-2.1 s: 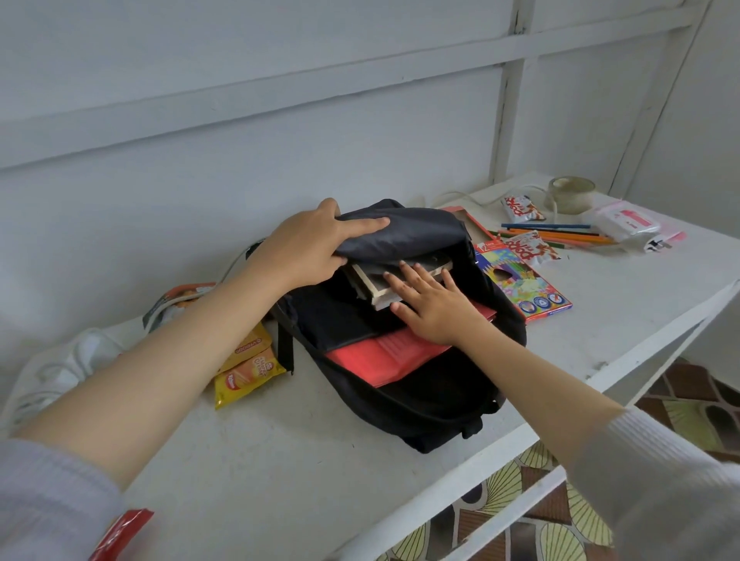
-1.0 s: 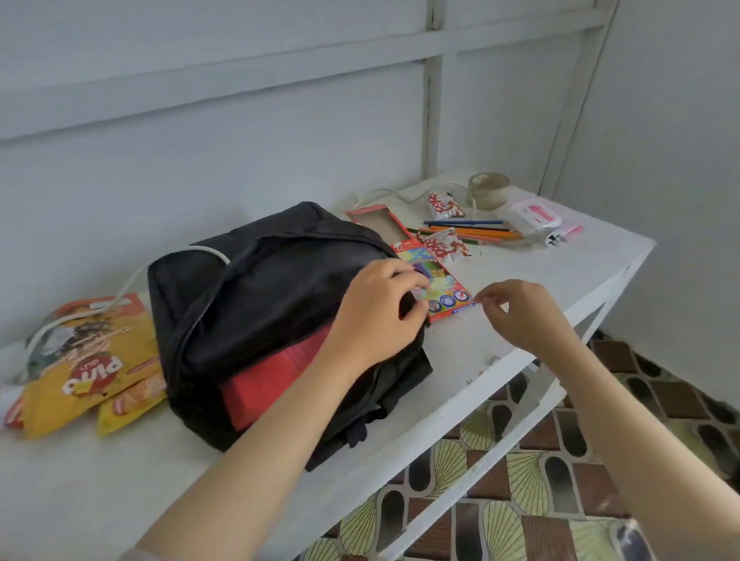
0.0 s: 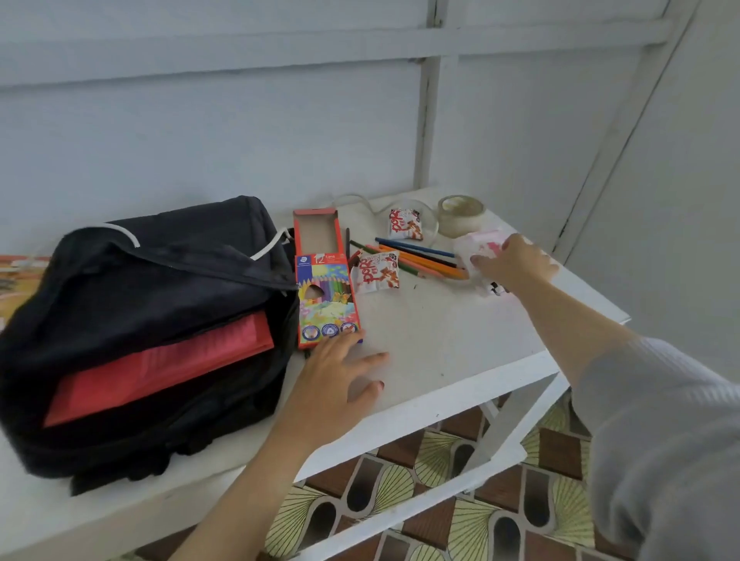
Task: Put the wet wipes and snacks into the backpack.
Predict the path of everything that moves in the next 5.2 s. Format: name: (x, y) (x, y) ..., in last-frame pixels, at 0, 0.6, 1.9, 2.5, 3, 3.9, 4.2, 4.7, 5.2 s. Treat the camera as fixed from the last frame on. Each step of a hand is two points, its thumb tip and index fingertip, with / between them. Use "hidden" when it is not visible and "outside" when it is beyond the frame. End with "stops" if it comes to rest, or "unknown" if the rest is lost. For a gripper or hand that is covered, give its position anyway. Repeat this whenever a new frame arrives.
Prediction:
black backpack: (148, 341) (148, 341) (148, 341) (145, 336) (135, 329) (99, 341) (98, 343) (67, 345) (48, 344)
pink wet wipes pack: (490, 251) (468, 233) (172, 321) (171, 318) (134, 370) (48, 341) (43, 325) (69, 302) (81, 286)
left hand: (382, 380)/(392, 349) (381, 379)/(390, 350) (148, 339)/(67, 257) (82, 348)/(116, 330) (77, 263)/(83, 228) (46, 267)/(80, 246) (47, 268)/(83, 248) (37, 262)/(75, 240) (29, 252)/(70, 230)
right hand: (474, 257)/(509, 249) (475, 263)/(480, 228) (185, 360)/(200, 297) (172, 355)/(204, 295) (128, 404)/(173, 342) (53, 362)/(91, 319) (50, 330)/(80, 310) (74, 333)/(73, 297) (67, 321)/(73, 292)

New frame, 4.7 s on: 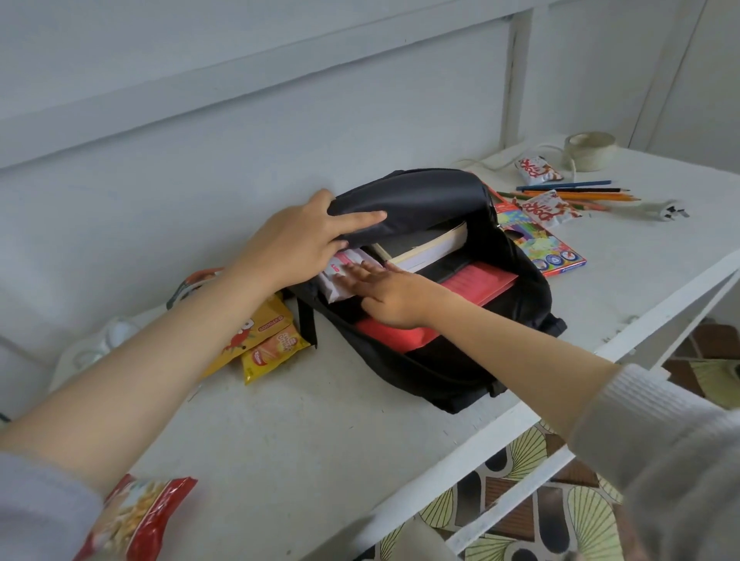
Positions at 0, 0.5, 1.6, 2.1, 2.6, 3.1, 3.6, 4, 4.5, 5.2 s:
black backpack: (425, 283) (429, 278) (406, 257) (406, 257) (406, 257) (406, 257) (406, 257) (406, 257) (402, 286) (387, 285)
yellow Pina biscuit pouch: (237, 324) (237, 324) (237, 324) (212, 305) (186, 323) (197, 310) (295, 277) (460, 253) (569, 288) (528, 352)
left hand: (344, 231)/(383, 202) (338, 223)/(374, 194) (234, 403)/(214, 401) (234, 432)/(209, 417) (165, 315)/(153, 305) (182, 333)/(156, 287) (253, 272)/(216, 217) (370, 234)/(350, 214) (388, 291)/(415, 285) (328, 235)/(364, 206)
right hand: (363, 297)/(337, 271) (344, 291)/(326, 271) (233, 294)/(245, 303) (218, 331)/(236, 339) (234, 327)/(196, 312) (226, 278)/(220, 253) (318, 249)/(286, 209) (493, 258)/(471, 208) (603, 301)/(586, 248) (562, 341)/(539, 293)

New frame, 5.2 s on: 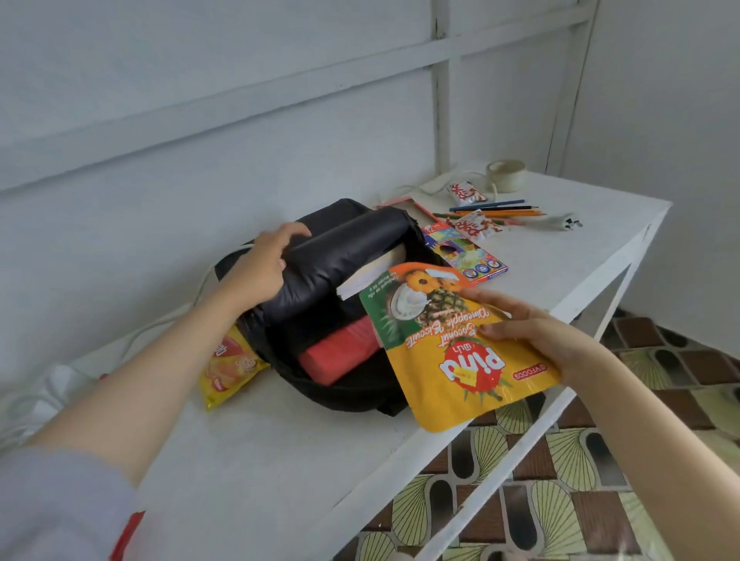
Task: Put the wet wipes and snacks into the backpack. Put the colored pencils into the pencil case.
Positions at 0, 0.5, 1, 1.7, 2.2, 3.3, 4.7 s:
black backpack: (335, 301) (337, 302) (357, 293) (356, 288) (363, 290) (331, 320) (331, 320)
yellow Pina biscuit pouch: (453, 345) (433, 353) (357, 296) (317, 282) (308, 271) (346, 309) hidden
red colored-pencil box: (451, 243) (451, 243) (451, 243) (451, 243) (451, 243) (451, 243) (525, 256)
left hand: (277, 259)/(309, 231) (307, 280)/(324, 231) (279, 218)/(313, 178) (293, 209)/(307, 174) (291, 211)/(307, 176) (394, 247)/(399, 242) (555, 262)/(515, 217)
right hand: (480, 333)/(461, 295) (451, 327)/(428, 298) (377, 279)/(363, 253) (322, 311)/(306, 269) (306, 283)/(297, 260) (464, 232)/(481, 243) (590, 174)/(592, 182)

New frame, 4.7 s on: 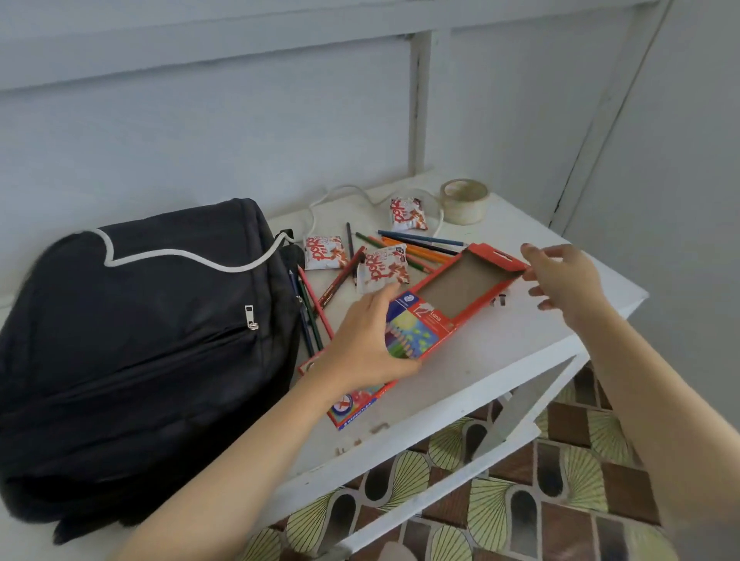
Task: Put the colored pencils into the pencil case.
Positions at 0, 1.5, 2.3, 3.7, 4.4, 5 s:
red colored-pencil box: (414, 330) (450, 338) (463, 333) (449, 343) (458, 346) (452, 344)
blue pencil: (422, 238) (422, 238) (427, 214) (515, 315) (526, 306) (526, 319)
yellow pencil: (416, 253) (416, 253) (435, 245) (517, 290) (538, 290) (539, 295)
left hand: (425, 361)/(402, 282) (451, 375)/(437, 291) (437, 245)/(443, 240) (526, 262)/(531, 254) (544, 336)/(521, 288) (527, 329)/(502, 303)
right hand: (526, 242)/(537, 250) (542, 295)/(556, 294) (460, 212)/(461, 214) (536, 308)/(542, 282) (556, 291)/(545, 270) (570, 295)/(546, 302)

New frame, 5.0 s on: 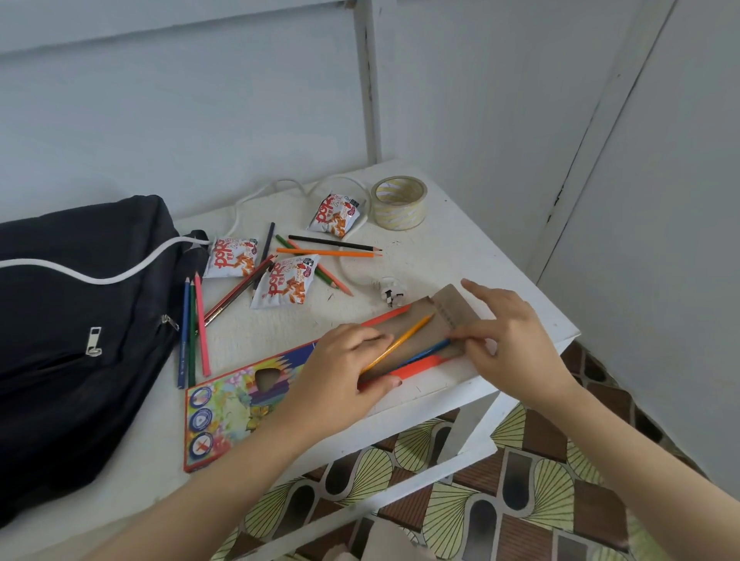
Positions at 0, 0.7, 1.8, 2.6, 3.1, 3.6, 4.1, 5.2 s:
blue pencil: (416, 357) (432, 350) stops
black pencil: (335, 243) (335, 243) (403, 313) (408, 332) (398, 335) (393, 357) stops
orange pencil: (328, 252) (328, 252) (351, 204) (404, 318) (398, 331) (386, 357) stops
green pencil: (308, 263) (308, 263) (308, 263) (308, 263) (308, 263) (308, 263) (316, 272) (379, 282)
salmon-pink pencil: (320, 268) (320, 268) (320, 268) (320, 268) (320, 268) (320, 268) (330, 276) (398, 322)
left hand: (401, 375)/(392, 336) (359, 309)/(368, 305) (355, 206)/(352, 197) (391, 335)/(396, 319) (385, 350)/(386, 332) (384, 352)/(387, 338) (315, 268)/(328, 269) (390, 233)/(399, 215)
right hand: (473, 333)/(449, 336) (418, 274)/(405, 277) (450, 258)/(455, 252) (419, 336)/(434, 285) (464, 306)/(452, 291) (447, 321)/(428, 326) (341, 281)/(348, 280) (449, 276)/(458, 273)

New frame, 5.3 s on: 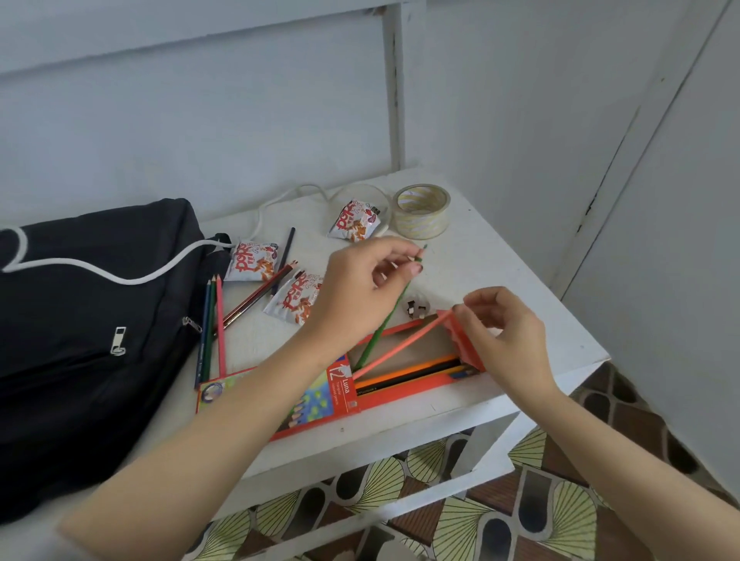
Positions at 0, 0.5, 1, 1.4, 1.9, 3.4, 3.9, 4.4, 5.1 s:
red colored-pencil box: (343, 382) (335, 389) (329, 391) (326, 387) (336, 389) stops
green pencil: (387, 312) (416, 326) (403, 355) (393, 363) stops
salmon-pink pencil: (407, 342) (416, 349) (404, 363) (394, 369) stops
red pencil: (254, 296) (254, 296) (254, 296) (254, 296) (262, 285) (403, 289) (417, 301) (402, 346) (385, 354)
brown pencil: (257, 300) (257, 300) (257, 300) (257, 300) (257, 300) (409, 320) (410, 328) (405, 350) (388, 358)
left hand: (415, 264)/(426, 248) (416, 324)/(437, 301) (402, 394)/(386, 354) (362, 358)/(364, 335) (241, 295)/(250, 289) (395, 316)/(397, 291) (396, 324)/(405, 297) (376, 361)/(374, 354) (206, 319)/(207, 321)
right hand: (457, 306)/(464, 299) (463, 328)/(454, 316) (459, 349)/(434, 329) (418, 339)/(405, 341) (297, 256)/(308, 252) (465, 273)/(465, 264) (444, 347)/(446, 304) (463, 334)/(441, 323) (314, 265)/(293, 260)

